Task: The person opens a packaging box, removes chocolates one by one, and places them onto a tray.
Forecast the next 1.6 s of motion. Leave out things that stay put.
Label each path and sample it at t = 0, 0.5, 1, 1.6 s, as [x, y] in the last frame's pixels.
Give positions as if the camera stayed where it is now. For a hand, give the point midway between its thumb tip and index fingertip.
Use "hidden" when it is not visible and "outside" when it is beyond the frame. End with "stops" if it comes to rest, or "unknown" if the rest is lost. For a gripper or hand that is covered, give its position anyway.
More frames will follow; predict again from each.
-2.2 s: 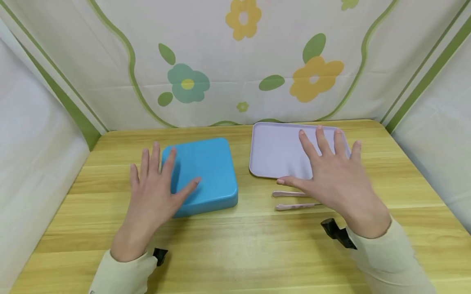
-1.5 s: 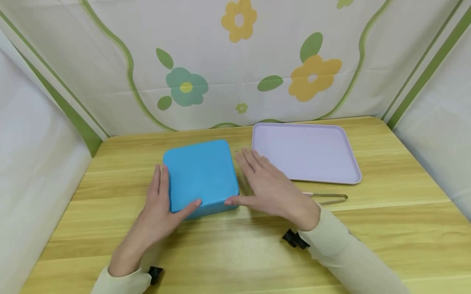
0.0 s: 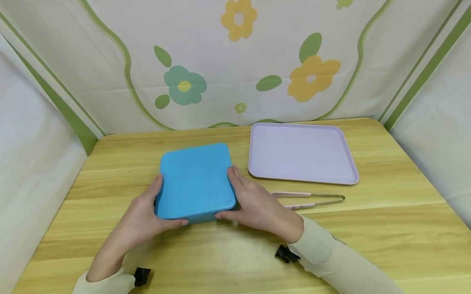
blue square tin lid: [196, 180] [195, 184] [194, 180] [188, 154]
left hand: [172, 197] [171, 200] [167, 190] [154, 160]
right hand: [221, 192] [223, 197] [223, 188] [226, 150]

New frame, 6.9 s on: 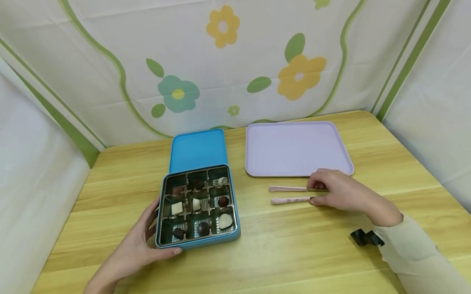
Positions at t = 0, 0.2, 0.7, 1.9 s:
pink-tipped metal tongs: [302, 194] [300, 192] [268, 170] [232, 171]
right hand: [310, 199] [308, 197] [275, 175] [234, 173]

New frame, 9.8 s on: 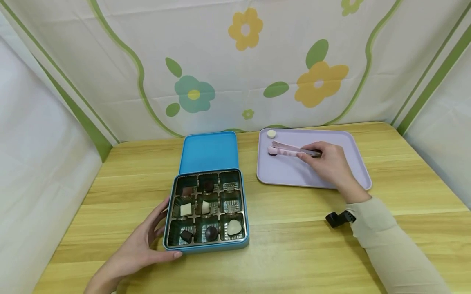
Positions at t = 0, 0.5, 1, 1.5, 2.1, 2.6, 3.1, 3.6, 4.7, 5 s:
pink-tipped metal tongs: [296, 151] [295, 151] [279, 161] [267, 181] [252, 213] [248, 211] [253, 208] [262, 207] [261, 207] [275, 193]
white heart-shaped chocolate: [234, 227] [234, 227] [234, 227] [234, 227] [234, 227] [230, 224] [231, 221] [234, 216] [232, 215] [243, 198]
right hand: [301, 152] [300, 152] [285, 163] [276, 183] [256, 215] [252, 213] [260, 208] [270, 207] [270, 207] [287, 193]

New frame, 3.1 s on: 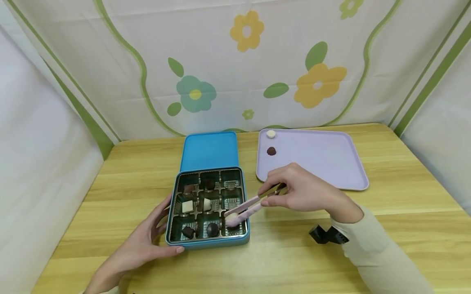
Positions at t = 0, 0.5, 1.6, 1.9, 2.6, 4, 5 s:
pink-tipped metal tongs: [254, 204] [263, 203] [262, 204] [275, 190] [302, 172] [309, 162] [297, 165]
white heart-shaped chocolate: [232, 218] [235, 213] [234, 212] [244, 195] [274, 170] stops
right hand: [261, 204] [271, 204] [271, 203] [287, 190] [308, 172] [316, 163] [303, 166]

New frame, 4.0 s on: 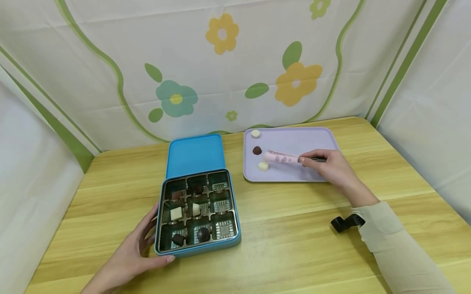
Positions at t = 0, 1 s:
pink-tipped metal tongs: [294, 158] [282, 162]
right hand: [300, 159] [289, 163]

